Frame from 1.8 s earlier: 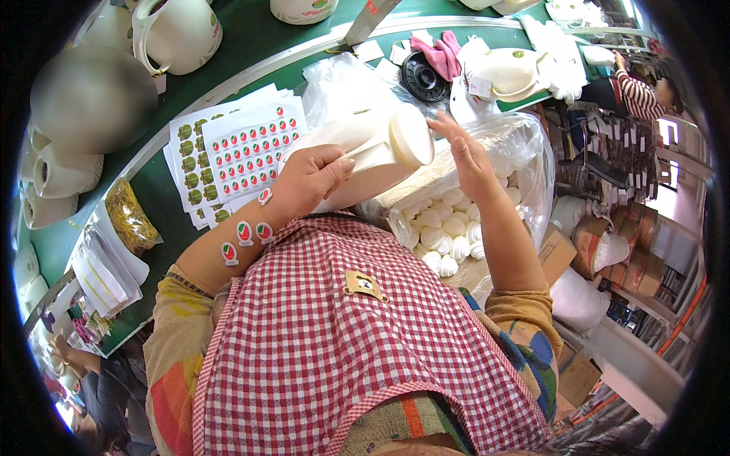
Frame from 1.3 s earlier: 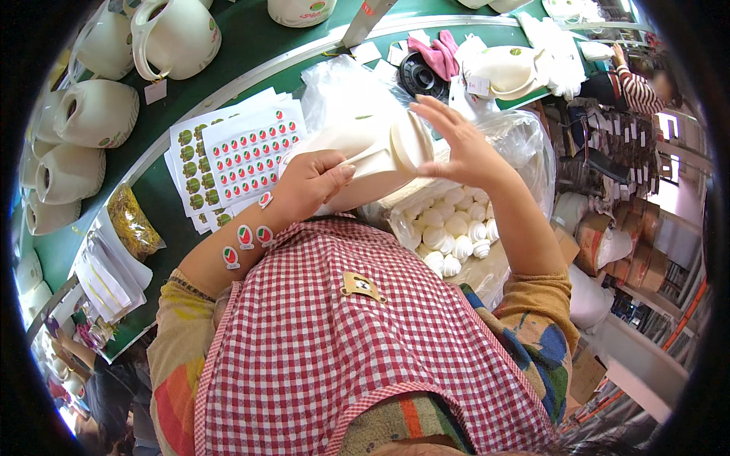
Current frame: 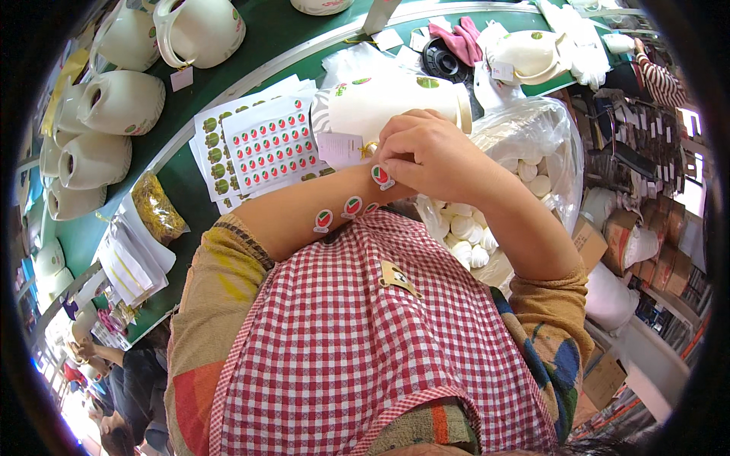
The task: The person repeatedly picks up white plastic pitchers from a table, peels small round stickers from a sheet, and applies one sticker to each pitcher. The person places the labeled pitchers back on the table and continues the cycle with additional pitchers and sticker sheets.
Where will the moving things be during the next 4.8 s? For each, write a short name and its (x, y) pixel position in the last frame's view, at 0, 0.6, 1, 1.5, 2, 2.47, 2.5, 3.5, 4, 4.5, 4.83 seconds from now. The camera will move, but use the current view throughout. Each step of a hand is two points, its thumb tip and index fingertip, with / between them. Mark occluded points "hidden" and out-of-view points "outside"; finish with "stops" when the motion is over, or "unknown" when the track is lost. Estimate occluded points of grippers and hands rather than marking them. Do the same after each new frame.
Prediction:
white pitcher with lid: (394, 108) (395, 103) (410, 96) (440, 111) (437, 100) (436, 92) (436, 91) outside outside outside outside
white pitcher with lid: (322, 5) (322, 5) (322, 5) (322, 5) (322, 5) (322, 5) (322, 5) (322, 5) (322, 5) (322, 5) outside
round red and green sticker: (381, 176) (381, 169) (381, 152) (422, 164) (404, 153) (404, 148) (404, 149) hidden hidden hidden hidden
left hand: (451, 138)/(454, 121) (452, 128)/(455, 111) (447, 118)/(451, 101) (390, 73)/(396, 76) (392, 70)/(397, 73) (397, 71)/(399, 73) (397, 71)/(399, 73) (378, 70)/(374, 60) (336, 97)/(323, 65) outside outside
right hand: (394, 166)/(391, 162) (392, 161)/(389, 157) (396, 147)/(398, 137) (419, 167)/(418, 165) (407, 151)/(407, 151) (406, 144)/(407, 145) (405, 144)/(407, 146) (509, 27)/(508, 23) outside (449, 2)/(447, 1) (419, 89)/(416, 86)

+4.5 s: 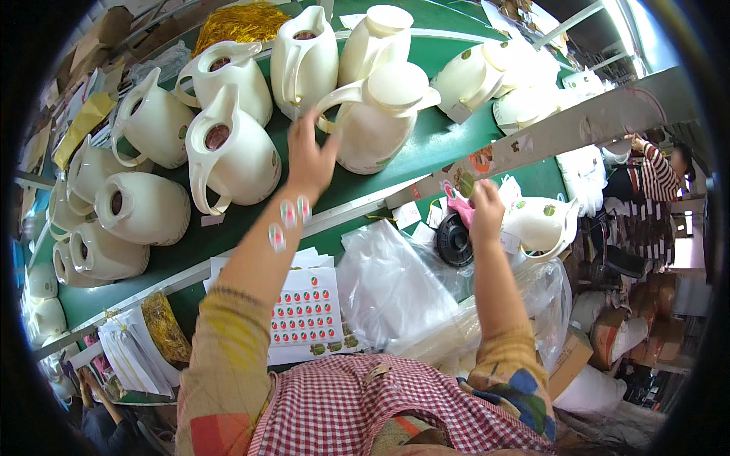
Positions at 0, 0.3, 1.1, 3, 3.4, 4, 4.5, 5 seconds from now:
white pitcher with lid: (379, 120) (385, 135) (373, 344) (397, 364) (392, 361) (391, 356) (390, 352) (394, 349)
left hand: (338, 144)/(320, 122) (357, 145)/(351, 154) (364, 371)/(358, 367) (390, 386)/(390, 377) (389, 383)/(389, 373) (384, 375)/(385, 359) (387, 375)/(390, 361) (398, 364)/(395, 348)
right hand: (474, 182)/(471, 177) (430, 293)/(428, 288) (424, 369)/(430, 325) (430, 383)/(444, 344) (454, 361)/(467, 322) (452, 369)/(464, 331) (436, 372)/(446, 320) (430, 363)/(433, 323)

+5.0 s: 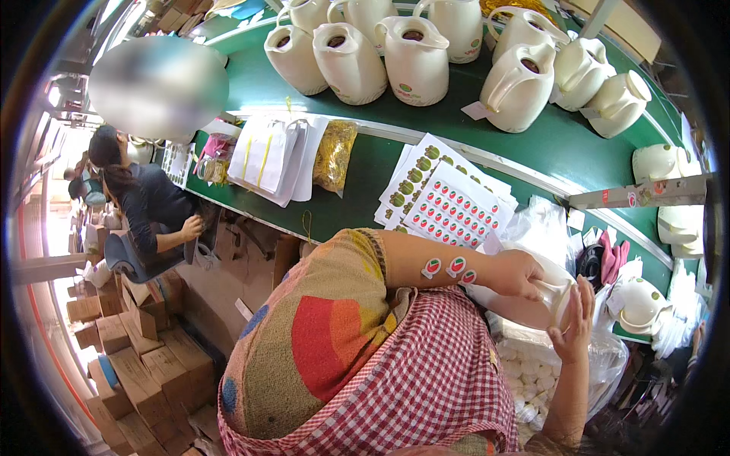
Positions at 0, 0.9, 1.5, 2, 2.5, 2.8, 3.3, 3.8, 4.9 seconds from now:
white pitcher with lid: (530, 292) (533, 287) (559, 279) (556, 280) (532, 285) (525, 281) (527, 278) (554, 281) (661, 210)
round red and green sticker: (468, 277) (508, 291) (531, 299) (530, 301) (532, 325) (512, 308) (513, 300) (523, 312) hidden
left hand: (534, 300)/(534, 290) (554, 311)/(554, 304) (581, 290)/(569, 292) (584, 286)/(576, 285) (571, 241)/(569, 250) (566, 244)/(562, 252) (566, 247)/(562, 247) (568, 296)/(570, 289) (510, 212)/(519, 188)
right hand: (554, 317)/(578, 282) (582, 283)/(591, 265) (532, 315)/(540, 305) (537, 305)/(543, 303) (537, 323)/(536, 324) (517, 307)/(516, 309) (517, 299)/(521, 300) (567, 321)/(561, 320) (669, 218)/(670, 225)

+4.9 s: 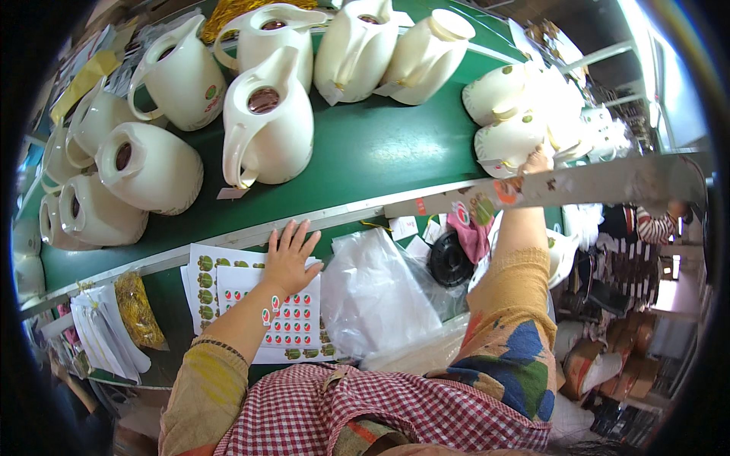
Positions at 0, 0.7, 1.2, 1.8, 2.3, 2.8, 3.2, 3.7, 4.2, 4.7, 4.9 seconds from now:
white pitcher with lid: (428, 57) (429, 57) (503, 171) (441, 339) (399, 397) (388, 399) (387, 396) (387, 380) (388, 384) (389, 397) (376, 366)
left hand: (319, 266)/(316, 234) (323, 269)/(317, 234) (319, 265)/(315, 229) (400, 382)/(417, 370) (381, 413)/(361, 415) (382, 433)/(363, 429) (382, 417)/(361, 417) (374, 396)/(352, 402) (378, 400)/(357, 405) (378, 412)/(375, 414) (390, 404)/(382, 401)
right hand: (530, 142)/(535, 147) (432, 59)/(426, 60) (526, 191)/(522, 187) (405, 393)/(415, 377) (447, 445)/(493, 414) (431, 417)/(457, 379) (468, 405)/(477, 371) (448, 407)/(467, 363) (430, 391)/(453, 347) (427, 403)/(445, 373) (420, 355)/(426, 327)

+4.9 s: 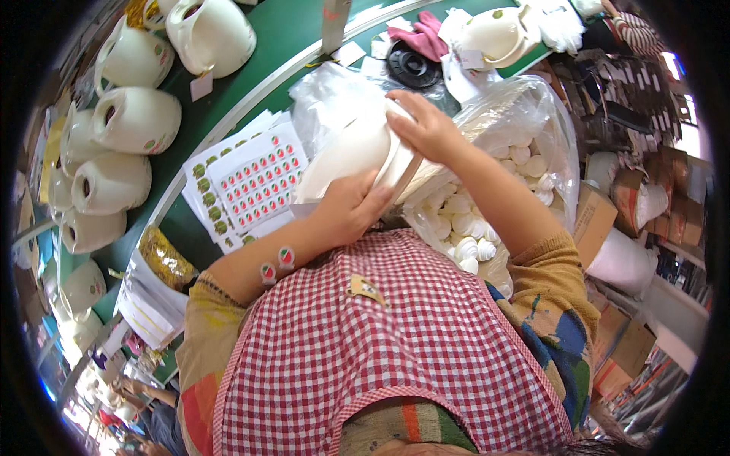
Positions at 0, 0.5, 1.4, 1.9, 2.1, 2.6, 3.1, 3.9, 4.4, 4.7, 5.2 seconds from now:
white pitcher with lid: (359, 157) (350, 117) (352, 147) (353, 149) (353, 149) (364, 128) outside outside stops
white plastic pitcher: outside outside outside outside outside outside outside outside outside outside (388, 56)
white plastic pitcher: (212, 35) (212, 35) (212, 35) (212, 35) (212, 35) (212, 35) (212, 35) (212, 35) (212, 35) (217, 14) (195, 127)
round red and green sticker: (286, 256) (286, 256) (373, 184) (366, 172) (366, 172) hidden hidden hidden hidden hidden hidden
left hand: (386, 187)/(382, 195) (405, 134)/(402, 120) (356, 94)/(358, 94) (366, 95)/(363, 96) (365, 96)/(364, 97) (408, 138)/(405, 128) (284, 108)/(272, 84) (298, 125)/(282, 98) (296, 121)/(281, 95) (223, 41)/(201, 43) (169, 173)/(172, 169)
right hand: (393, 123)/(390, 99) (314, 207)/(307, 189) (377, 178)/(377, 176) (370, 168)/(371, 167) (368, 169)/(379, 169) (434, 124)/(426, 124) outside outside outside outside (468, 61)/(465, 51)

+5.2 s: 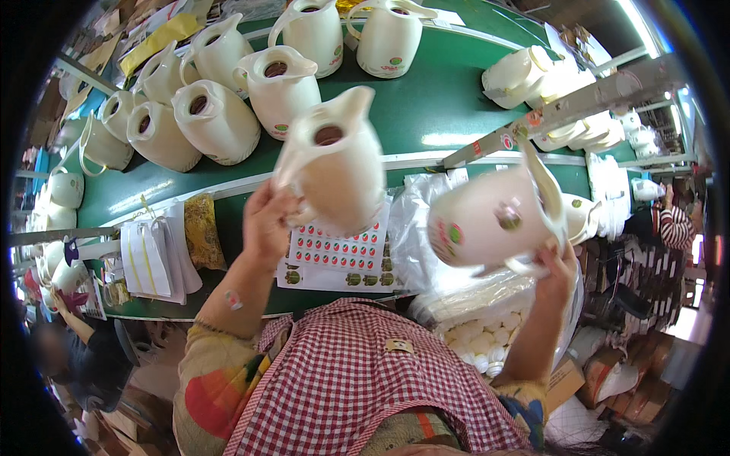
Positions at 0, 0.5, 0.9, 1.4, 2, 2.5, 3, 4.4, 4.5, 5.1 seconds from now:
white plastic pitcher: (500, 214) (362, 88) (368, 92) stops
white plastic pitcher: (334, 169) (245, 156) (256, 161) (276, 148) (270, 154) stops
white screw lid: hidden hidden hidden hidden hidden (445, 321) hidden outside outside outside
white screw lid: hidden hidden hidden hidden hidden (448, 331) (475, 352) (431, 26) (430, 20) outside
left hand: (289, 189)/(290, 186) (221, 198)/(222, 200) (226, 199)/(225, 199) (265, 180)/(262, 164) (433, 320)/(458, 315) (435, 325)/(453, 317) (467, 356)/(495, 341) outside outside outside
right hand: (548, 250)/(548, 239) (367, 100)/(375, 93) (399, 165)/(403, 157) (484, 351)/(487, 349) (442, 350)/(464, 329) (441, 342)/(452, 321) (479, 348)/(482, 338) (434, 24)/(441, 19) (431, 18)/(443, 10) (415, 8)/outside

